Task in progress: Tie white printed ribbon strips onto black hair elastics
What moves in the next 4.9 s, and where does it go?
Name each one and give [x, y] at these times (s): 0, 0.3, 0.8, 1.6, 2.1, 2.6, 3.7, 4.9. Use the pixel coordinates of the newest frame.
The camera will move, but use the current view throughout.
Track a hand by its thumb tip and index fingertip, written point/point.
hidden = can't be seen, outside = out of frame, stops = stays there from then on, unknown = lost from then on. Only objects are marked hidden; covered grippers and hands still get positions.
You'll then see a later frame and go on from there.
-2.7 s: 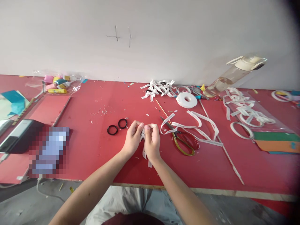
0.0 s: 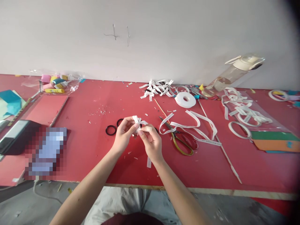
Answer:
white printed ribbon strip: [138, 122] [138, 122] [143, 127] [143, 129] [137, 122] [138, 124] [139, 125] [143, 128]
left hand: [138, 123]/[137, 121] [138, 123]/[137, 121] [144, 129]/[144, 126] [145, 129]/[143, 129] [137, 121]/[136, 122] [139, 124]/[138, 124] [140, 124]/[138, 124] [142, 125]/[140, 126]
right hand: [140, 131]/[139, 134] [139, 132]/[138, 133] [146, 127]/[146, 128] [146, 125]/[146, 131] [138, 131]/[138, 131] [140, 131]/[139, 131] [140, 130]/[140, 132] [144, 126]/[143, 125]

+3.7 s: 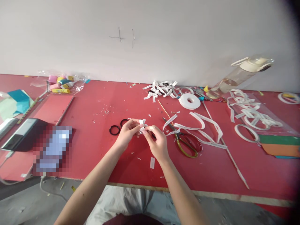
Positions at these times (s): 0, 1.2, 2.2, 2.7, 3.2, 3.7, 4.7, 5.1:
white printed ribbon strip: [142, 126] [146, 129] [148, 131] [149, 132] [150, 133] [149, 133] [149, 129] [150, 130]
left hand: [144, 124]/[142, 124] [146, 126]/[144, 127] [145, 128]/[148, 127] [147, 131]/[149, 129] [146, 131]/[150, 129] [146, 129]/[148, 130] [146, 127]/[145, 130] [149, 130]/[147, 128]
right hand: [144, 131]/[143, 132] [148, 126]/[147, 126] [148, 128]/[147, 127] [148, 128]/[149, 128] [149, 129]/[149, 129] [148, 128]/[148, 128] [151, 125]/[151, 130] [153, 124]/[150, 126]

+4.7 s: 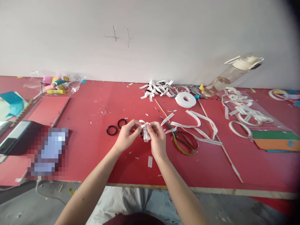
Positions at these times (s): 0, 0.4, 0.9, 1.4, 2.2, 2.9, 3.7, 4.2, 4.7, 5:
white printed ribbon strip: [145, 129] [146, 129] [142, 127] [142, 127] [139, 127] [139, 125] stops
left hand: [143, 126]/[142, 129] [146, 129]/[144, 127] [142, 126]/[141, 125] [144, 128]/[145, 128] [143, 128]/[141, 125] [140, 124]/[139, 123] [141, 126]/[140, 125] [144, 129]/[142, 127] [141, 124]/[142, 122] [141, 124]/[138, 127]
right hand: [148, 124]/[148, 129] [149, 123]/[147, 126] [146, 126]/[147, 124] [146, 125]/[145, 126] [146, 125]/[146, 125] [145, 126]/[145, 127] [145, 128]/[142, 125] [147, 128]/[145, 127] [149, 127]/[148, 126] [147, 127]/[147, 126]

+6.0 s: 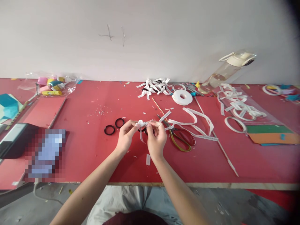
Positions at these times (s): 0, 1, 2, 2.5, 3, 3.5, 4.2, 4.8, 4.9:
right hand: [149, 124]/[149, 125] [146, 125]/[146, 124] [148, 123]/[148, 123] [148, 123]/[146, 122] [149, 122]/[150, 121] [144, 124]/[144, 124] [142, 127]/[142, 128] [143, 126]/[143, 125] [144, 126]/[144, 125]

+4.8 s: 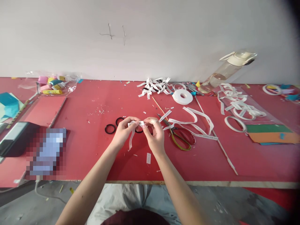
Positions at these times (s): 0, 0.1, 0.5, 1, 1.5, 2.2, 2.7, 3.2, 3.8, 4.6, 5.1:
white printed ribbon strip: [137, 124] [138, 124] [143, 125] [142, 124] [143, 123] [142, 120] [141, 120] [139, 119] [143, 120] [145, 120] [147, 120]
left hand: [139, 122]/[140, 122] [140, 122]/[140, 122] [142, 124]/[141, 123] [140, 123]/[140, 123] [143, 125]/[143, 123] [139, 121]/[140, 118] [140, 124]/[139, 118] [139, 123]/[137, 118] [141, 126]/[139, 120] [142, 127]/[142, 128] [144, 126]/[143, 125]
right hand: [144, 125]/[144, 124] [144, 125]/[144, 124] [147, 125]/[148, 127] [146, 124]/[146, 124] [147, 124]/[147, 124] [148, 123]/[147, 123] [141, 124]/[140, 121] [138, 126]/[137, 120] [141, 122]/[140, 122] [146, 120]/[143, 123] unknown

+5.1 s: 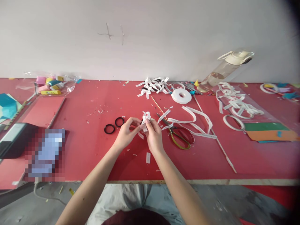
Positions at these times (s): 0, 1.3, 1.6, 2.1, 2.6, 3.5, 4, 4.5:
white printed ribbon strip: [146, 120] [144, 122] [142, 122] [145, 122] [145, 126] [145, 128] [144, 128] [144, 124]
left hand: [143, 125]/[142, 125] [143, 125]/[142, 125] [143, 125]/[138, 124] [144, 125]/[142, 124] [144, 125]/[140, 128] [142, 125]/[140, 129] [139, 127]/[139, 129] [137, 123]/[137, 125]

